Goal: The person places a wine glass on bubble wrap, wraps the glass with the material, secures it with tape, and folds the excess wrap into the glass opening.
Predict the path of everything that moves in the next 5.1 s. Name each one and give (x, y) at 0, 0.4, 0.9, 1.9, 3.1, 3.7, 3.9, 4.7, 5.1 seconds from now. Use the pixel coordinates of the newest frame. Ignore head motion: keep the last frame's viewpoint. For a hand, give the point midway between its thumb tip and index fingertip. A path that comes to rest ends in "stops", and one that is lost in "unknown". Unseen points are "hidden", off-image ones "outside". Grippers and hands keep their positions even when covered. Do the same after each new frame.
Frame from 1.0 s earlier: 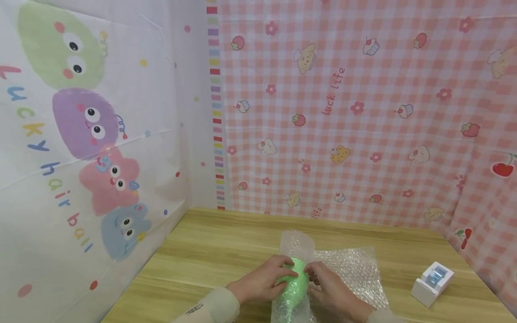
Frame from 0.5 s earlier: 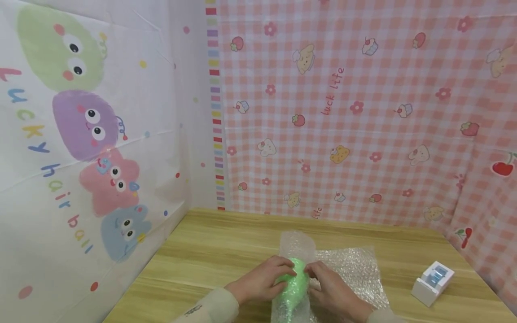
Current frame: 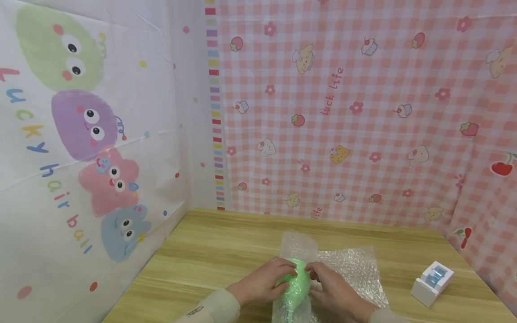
left hand: (291, 273) (291, 274) (297, 276) (296, 276) (296, 275) (299, 276) (300, 276) (298, 276) (302, 277)
right hand: (302, 273) (303, 276) (304, 276) (308, 268) (305, 263) (309, 267) (309, 268) stops

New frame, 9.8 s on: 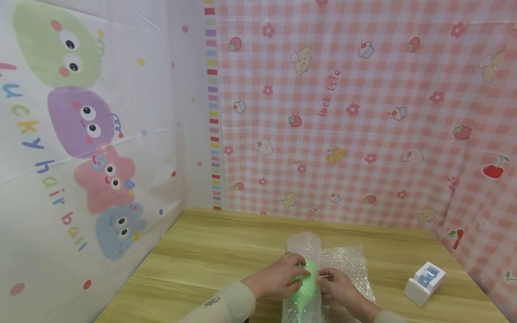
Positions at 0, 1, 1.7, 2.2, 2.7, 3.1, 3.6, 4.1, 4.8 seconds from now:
right hand: (313, 271) (315, 272) (303, 276) (310, 273) stops

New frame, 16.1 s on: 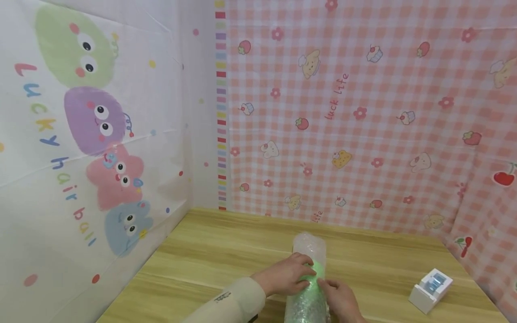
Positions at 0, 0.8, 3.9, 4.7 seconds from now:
left hand: (309, 274) (307, 274) (294, 268) (290, 269)

